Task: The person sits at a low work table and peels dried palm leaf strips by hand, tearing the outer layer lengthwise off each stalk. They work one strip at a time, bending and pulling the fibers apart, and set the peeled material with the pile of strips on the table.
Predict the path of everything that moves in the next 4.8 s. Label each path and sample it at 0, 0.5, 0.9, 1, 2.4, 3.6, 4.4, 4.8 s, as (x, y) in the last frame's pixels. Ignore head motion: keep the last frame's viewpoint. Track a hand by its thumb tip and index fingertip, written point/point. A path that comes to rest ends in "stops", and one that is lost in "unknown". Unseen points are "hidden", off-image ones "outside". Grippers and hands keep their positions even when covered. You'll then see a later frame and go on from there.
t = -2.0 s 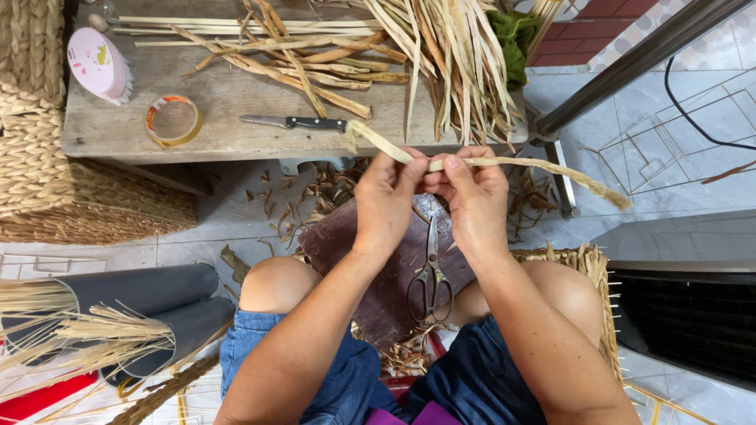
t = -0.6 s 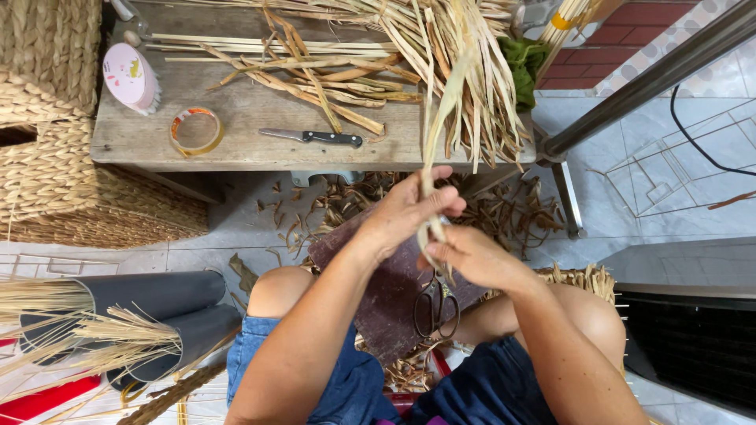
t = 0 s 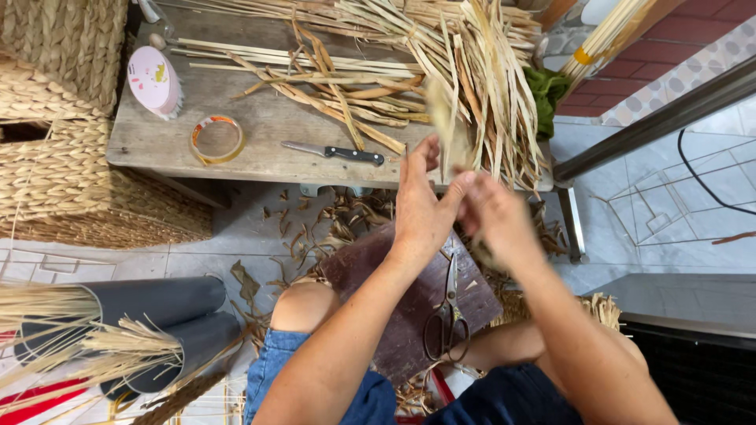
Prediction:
long pale dried leaf strip: (451, 148) (486, 51) (469, 43) (469, 43) hidden hidden hidden hidden
left hand: (468, 176)/(441, 149) (477, 192)/(472, 169) (474, 200)/(470, 178) (473, 200)/(470, 178) (488, 218)/(488, 201) (492, 226)/(481, 219) (488, 222)/(482, 214) (494, 223)/(480, 208)
right hand: (470, 187)/(455, 179) (482, 60)/(507, 38) (460, 60)/(497, 21) (451, 58)/(470, 28) (515, 216)/(523, 195) (498, 221)/(507, 217) (497, 221)/(503, 209) (520, 204)/(510, 201)

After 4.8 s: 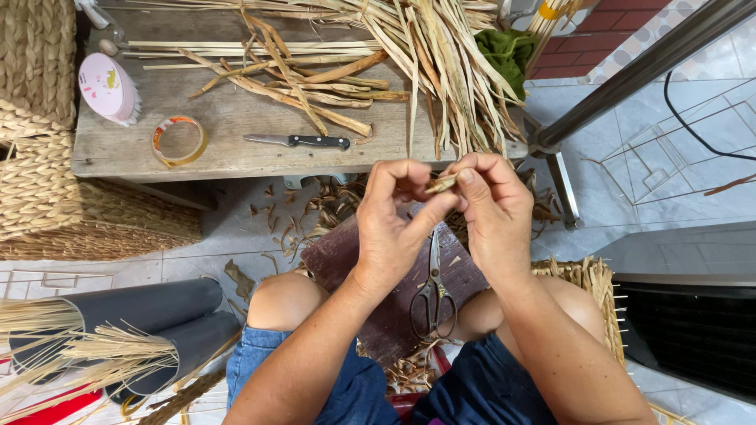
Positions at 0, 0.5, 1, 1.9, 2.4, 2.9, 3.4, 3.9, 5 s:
tan dried leaf stalk with pale interior: (439, 185) (424, 179) (427, 171) (422, 175) (427, 185) (427, 180) (417, 179) (418, 187) (427, 177)
left hand: (442, 195)/(426, 181) (409, 173)/(410, 175) (405, 168)/(408, 163) (411, 170)/(415, 174) (423, 176)/(417, 167) (414, 173)/(410, 166) (414, 174)/(414, 178) (411, 174)/(409, 174) (412, 174)/(410, 173)
right hand: (467, 172)/(459, 170) (435, 183)/(445, 174) (470, 161)/(468, 156) (433, 181)/(444, 167) (452, 166)/(452, 163) (441, 170)/(441, 168) (434, 178)/(436, 172) (449, 171)/(448, 169) (441, 173)/(442, 170)

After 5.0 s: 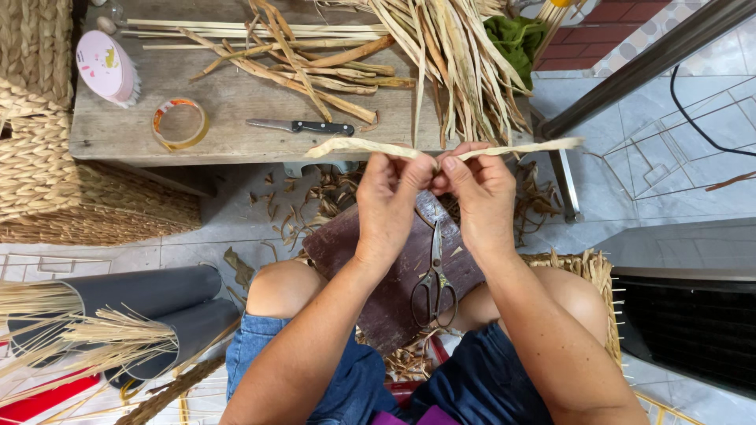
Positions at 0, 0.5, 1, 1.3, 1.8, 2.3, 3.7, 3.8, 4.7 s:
tan dried leaf stalk with pale interior: (437, 163) (432, 166) (434, 166) (426, 171) (403, 157) (388, 131) (380, 12) (380, 12) hidden
brown dried leaf stalk: hidden hidden hidden hidden hidden hidden (319, 68) (347, 78) (469, 173)
left hand: (420, 161)/(417, 160) (414, 159)/(416, 158) (402, 154)/(409, 157) (402, 153)/(405, 157) (411, 153)/(417, 162) (410, 135)/(410, 127) (371, 126)/(366, 108) (361, 127)/(350, 109) (465, 184)/(458, 170)
right hand: (449, 160)/(450, 157) (441, 165)/(450, 161) (466, 159)/(472, 155) (473, 165)/(473, 153) (411, 258)/(419, 254) (410, 198)/(402, 181) (349, 77)/(352, 68) (388, 88)/(388, 74) (479, 182)/(485, 172)

